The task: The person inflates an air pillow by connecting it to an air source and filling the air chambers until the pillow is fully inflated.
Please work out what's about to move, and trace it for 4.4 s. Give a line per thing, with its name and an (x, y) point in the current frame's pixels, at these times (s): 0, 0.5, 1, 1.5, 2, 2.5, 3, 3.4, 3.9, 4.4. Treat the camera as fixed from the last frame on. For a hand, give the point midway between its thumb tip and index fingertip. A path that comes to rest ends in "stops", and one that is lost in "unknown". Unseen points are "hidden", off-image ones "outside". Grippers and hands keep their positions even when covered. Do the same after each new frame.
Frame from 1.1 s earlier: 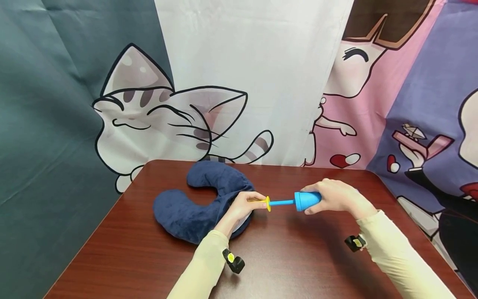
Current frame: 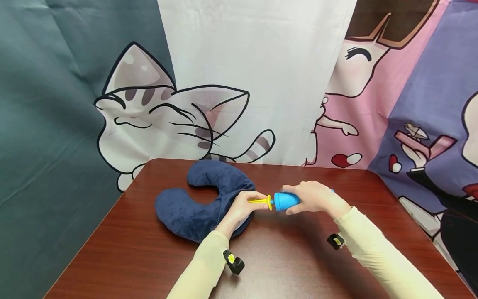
blue hand pump with yellow nozzle: (282, 201) (303, 201) (324, 199) (321, 202) (299, 202) (280, 201) (282, 200) (300, 200) (322, 199) (326, 200)
right hand: (285, 207) (306, 206) (328, 205) (323, 205) (301, 205) (281, 205) (284, 204) (303, 204) (327, 203) (331, 203)

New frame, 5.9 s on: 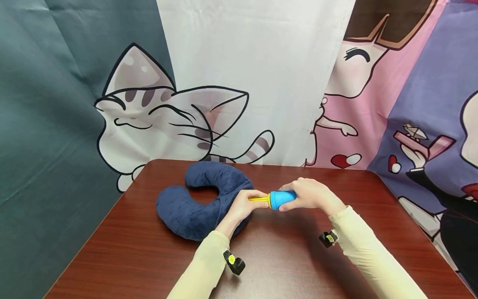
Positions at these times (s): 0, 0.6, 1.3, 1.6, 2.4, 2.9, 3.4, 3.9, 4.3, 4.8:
blue hand pump with yellow nozzle: (279, 199) (294, 199) (322, 199) (331, 199) (307, 199) (288, 198) (278, 198) (288, 198) (301, 198) (320, 197)
right hand: (279, 202) (299, 202) (328, 202) (337, 203) (310, 202) (290, 201) (280, 202) (291, 200) (306, 201) (326, 200)

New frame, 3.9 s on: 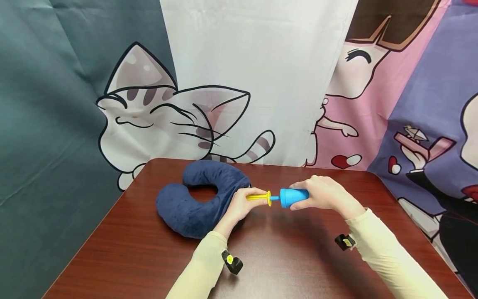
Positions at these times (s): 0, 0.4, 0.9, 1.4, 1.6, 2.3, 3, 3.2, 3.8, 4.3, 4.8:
blue hand pump with yellow nozzle: (288, 198) (301, 198) (320, 197) (326, 197) (319, 196) (291, 197) (277, 198) (280, 202) (300, 202) (316, 202) (330, 201)
right hand: (292, 200) (307, 201) (326, 200) (330, 200) (323, 198) (292, 199) (279, 203) (286, 207) (306, 208) (323, 207) (335, 207)

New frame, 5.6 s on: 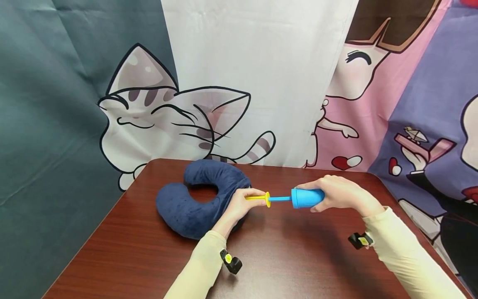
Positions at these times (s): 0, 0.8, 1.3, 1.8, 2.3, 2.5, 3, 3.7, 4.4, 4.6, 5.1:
blue hand pump with yellow nozzle: (300, 198) (278, 199) (288, 198) (306, 200) (324, 202) (331, 202) (322, 202) (293, 198) (278, 199) (281, 198) (297, 198)
right hand: (304, 202) (281, 204) (292, 204) (311, 204) (329, 206) (335, 207) (326, 206) (296, 203) (279, 203) (283, 203) (302, 203)

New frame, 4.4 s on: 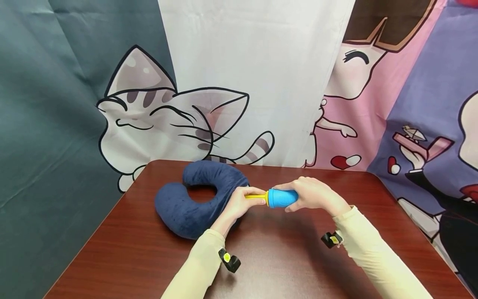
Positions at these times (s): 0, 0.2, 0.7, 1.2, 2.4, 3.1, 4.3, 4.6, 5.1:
blue hand pump with yellow nozzle: (277, 199) (280, 198) (296, 198) (316, 199) (309, 197) (288, 197) (278, 197) stops
left hand: (266, 197) (266, 197) (267, 197) (267, 198) (266, 197) (266, 197) (267, 197) (266, 196) (258, 191)
right hand: (278, 203) (283, 202) (301, 202) (321, 203) (312, 201) (290, 201) (280, 203) stops

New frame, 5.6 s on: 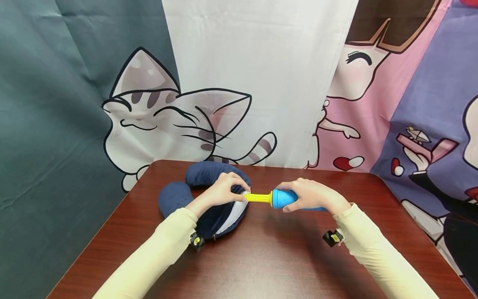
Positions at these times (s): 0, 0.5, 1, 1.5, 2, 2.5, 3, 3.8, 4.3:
blue hand pump with yellow nozzle: (282, 199) (281, 199) (282, 200) (282, 202) (283, 201) (285, 202) (296, 200) (310, 193) (320, 199)
left hand: (247, 197) (238, 198) (234, 199) stops
right hand: (279, 203) (277, 202) (277, 204) (275, 208) (277, 207) (278, 207) (287, 205) (302, 191) (313, 195)

